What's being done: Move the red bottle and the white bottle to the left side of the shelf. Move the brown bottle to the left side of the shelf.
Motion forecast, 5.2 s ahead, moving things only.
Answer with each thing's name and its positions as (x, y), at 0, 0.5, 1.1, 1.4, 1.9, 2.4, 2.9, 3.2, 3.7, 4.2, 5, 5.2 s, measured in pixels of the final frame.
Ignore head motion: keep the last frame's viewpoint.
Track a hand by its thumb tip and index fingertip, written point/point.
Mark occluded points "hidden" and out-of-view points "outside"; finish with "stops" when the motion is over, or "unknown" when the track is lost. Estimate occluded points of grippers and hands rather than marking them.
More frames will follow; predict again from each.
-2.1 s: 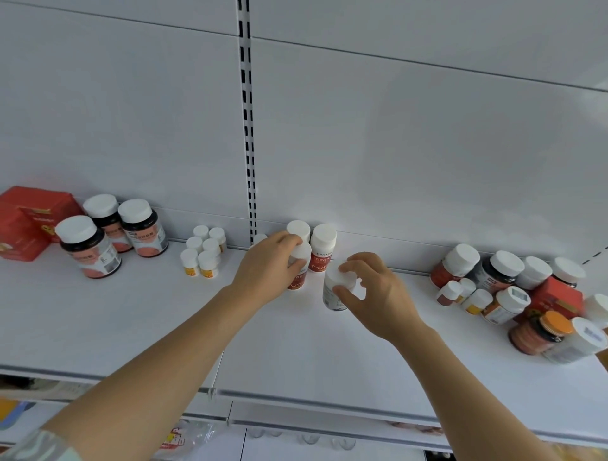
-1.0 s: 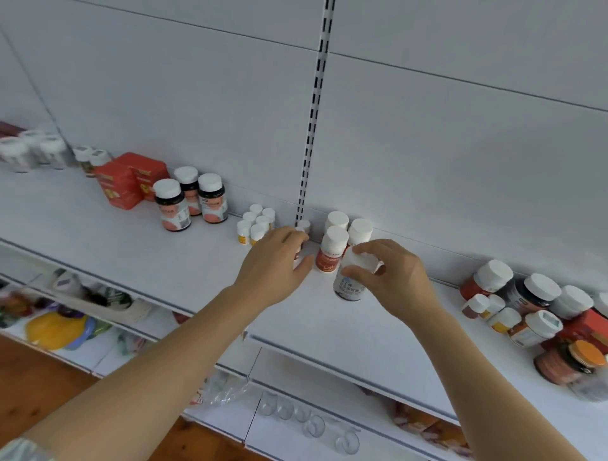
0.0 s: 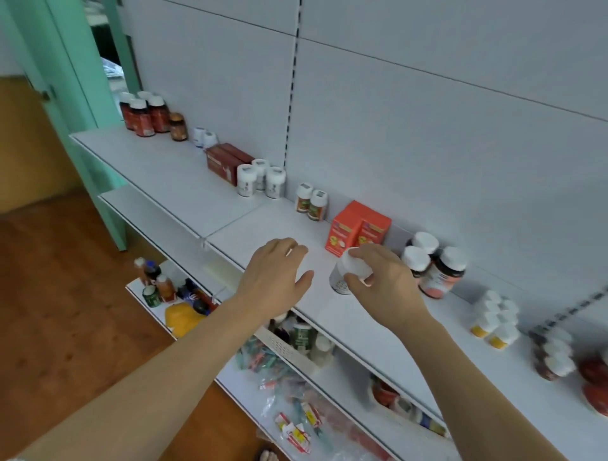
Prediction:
wide white bottle: (348, 272) (279, 203) (261, 189) stops
left hand: (308, 270)/(302, 249) (251, 203)/(247, 194) (225, 173)/(226, 172) (226, 172)/(228, 171) (229, 167)/(232, 166) (269, 194)/(275, 186) (410, 325)/(419, 302) outside/(587, 435) outside outside outside outside
right hand: (351, 277)/(350, 255) (277, 203)/(282, 187) (257, 191)/(262, 179) (258, 189)/(262, 180) (256, 187)/(268, 178) (283, 211)/(306, 211) (436, 381)/(482, 378) outside outside outside outside outside

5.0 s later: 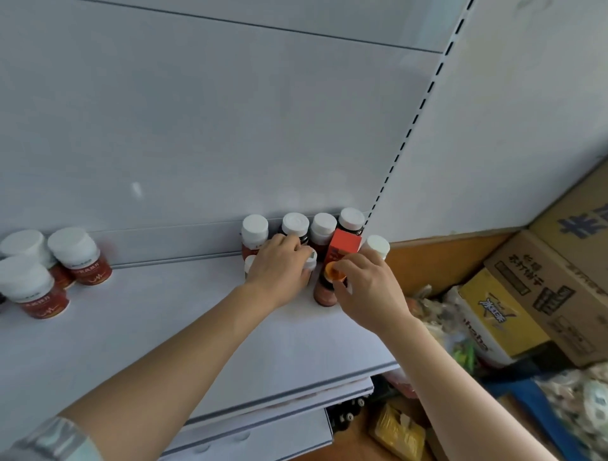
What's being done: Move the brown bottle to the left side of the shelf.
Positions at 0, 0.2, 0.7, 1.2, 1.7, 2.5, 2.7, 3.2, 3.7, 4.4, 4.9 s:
white bottle with orange and green label: (309, 263) (310, 265) (298, 262) (265, 290) (130, 348) outside outside outside outside outside outside
brown bottle with orange cap: (328, 284) (327, 284) (331, 264) (297, 278) (181, 328) outside outside outside outside outside outside
left hand: (305, 268)/(307, 254) (297, 274)/(306, 262) (309, 251)/(301, 229) (281, 269)/(265, 257) (133, 323)/(115, 303) outside outside outside outside outside outside
right hand: (340, 282)/(336, 275) (337, 283)/(337, 277) (346, 255)/(344, 241) (304, 265)/(299, 252) (167, 327)/(154, 311) outside outside outside outside outside outside

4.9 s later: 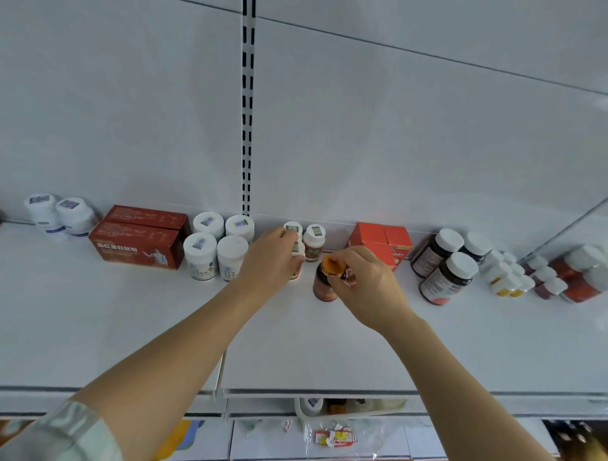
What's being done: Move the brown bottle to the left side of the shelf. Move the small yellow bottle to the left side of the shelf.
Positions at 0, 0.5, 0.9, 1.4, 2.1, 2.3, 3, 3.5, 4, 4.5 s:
brown bottle with orange cap: (329, 278) (315, 278) (166, 300) outside outside outside outside outside outside hidden
left hand: (303, 256)/(292, 242) (268, 246)/(255, 234) (129, 273)/(117, 262) outside outside outside outside outside (109, 306)/(131, 267) (468, 433)/(468, 374)
right hand: (333, 277)/(329, 259) (315, 261)/(316, 246) (192, 274)/(189, 258) outside outside outside outside/(0, 196) outside/(10, 211) (149, 345)/(208, 311) outside

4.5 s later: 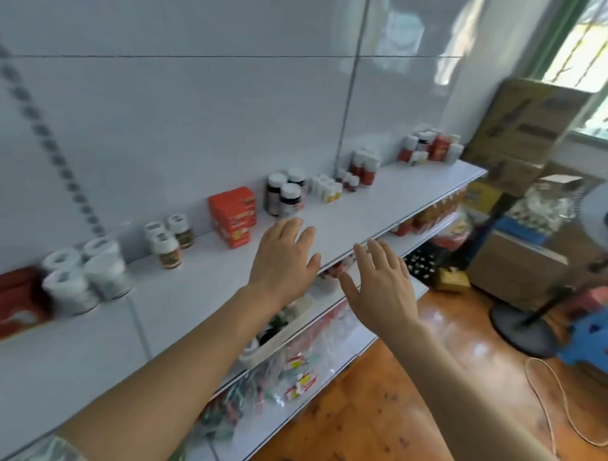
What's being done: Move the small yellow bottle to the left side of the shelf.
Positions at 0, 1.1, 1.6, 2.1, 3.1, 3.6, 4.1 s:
small dark red bottle with white cap: hidden (421, 160) (421, 160) (421, 159) (413, 174) (381, 185) (370, 190)
small yellow bottle with white cap: hidden (432, 157) (432, 157) (429, 157) (421, 167) (398, 177) (388, 177)
left hand: (316, 254)/(308, 230) (461, 162)/(452, 154) (436, 155)/(429, 151) (423, 158)/(419, 156) (415, 167)/(410, 163) (383, 180)/(378, 175) (372, 189)/(369, 182)
right hand: (342, 270)/(359, 245) (488, 168)/(490, 157) (453, 153)/(451, 147) (433, 159)/(433, 157) (421, 162)/(415, 160) (400, 174)/(396, 172) (389, 174)/(385, 172)

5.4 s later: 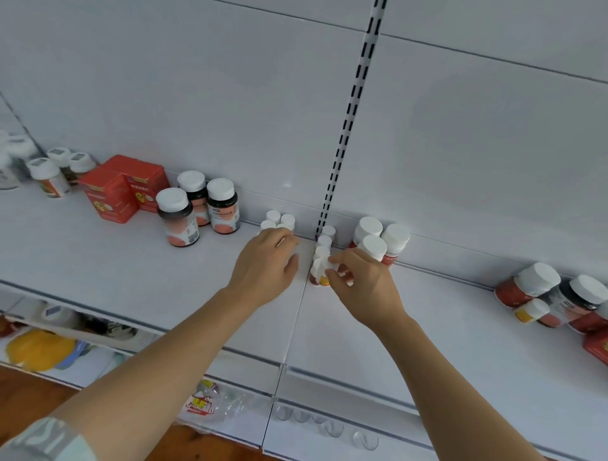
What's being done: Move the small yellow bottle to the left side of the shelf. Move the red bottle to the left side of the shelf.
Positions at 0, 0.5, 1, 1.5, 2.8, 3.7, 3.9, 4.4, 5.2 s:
small yellow bottle with white cap: (327, 273) (267, 257) (252, 258) stops
small yellow bottle with white cap: (531, 311) (531, 311) (531, 311) (531, 311) (531, 311) (522, 310) (534, 319) (471, 302) (425, 294)
red bottle with white cap: (525, 285) (525, 285) (525, 285) (525, 285) (525, 285) (525, 281) (507, 286) (435, 284) (392, 270)
left hand: (292, 256)/(294, 244) (237, 253)/(240, 239) (218, 259)/(222, 243) (228, 256)/(231, 242) (521, 320)/(519, 294) (544, 285)/(533, 268) (530, 278)/(521, 250) (452, 277)/(457, 253) (401, 263)/(408, 252)
right hand: (332, 270)/(332, 262) (271, 257)/(272, 247) (254, 262)/(255, 256) (258, 267)/(260, 249) (567, 361)/(579, 346) (531, 317)/(531, 316) (549, 321)/(551, 314) (485, 302)/(482, 292) (435, 297)/(434, 293)

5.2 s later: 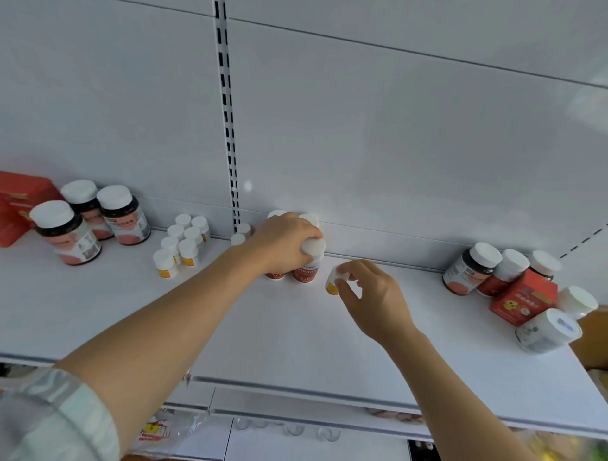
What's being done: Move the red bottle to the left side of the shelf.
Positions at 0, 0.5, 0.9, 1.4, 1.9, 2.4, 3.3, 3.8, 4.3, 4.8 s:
small yellow bottle with white cap: (335, 280) (337, 281) (336, 280) (335, 281) (315, 286) (232, 292) (163, 267) (165, 264) (159, 269) (153, 274)
left hand: (310, 253)/(319, 240) (305, 254)/(309, 244) (301, 256)/(306, 241) (301, 251)/(307, 231) (276, 252)/(276, 232) (181, 269)/(177, 249) (136, 269)/(137, 249) (144, 266)/(146, 246) (157, 261)/(159, 239) (294, 307)/(294, 279)
right hand: (342, 282)/(340, 278) (344, 282)/(341, 279) (342, 281)/(339, 277) (341, 282)/(339, 277) (321, 286)/(319, 278) (242, 291)/(242, 279) (191, 271)/(186, 272) (192, 270)/(189, 267) (201, 270)/(207, 264) (336, 340)/(350, 321)

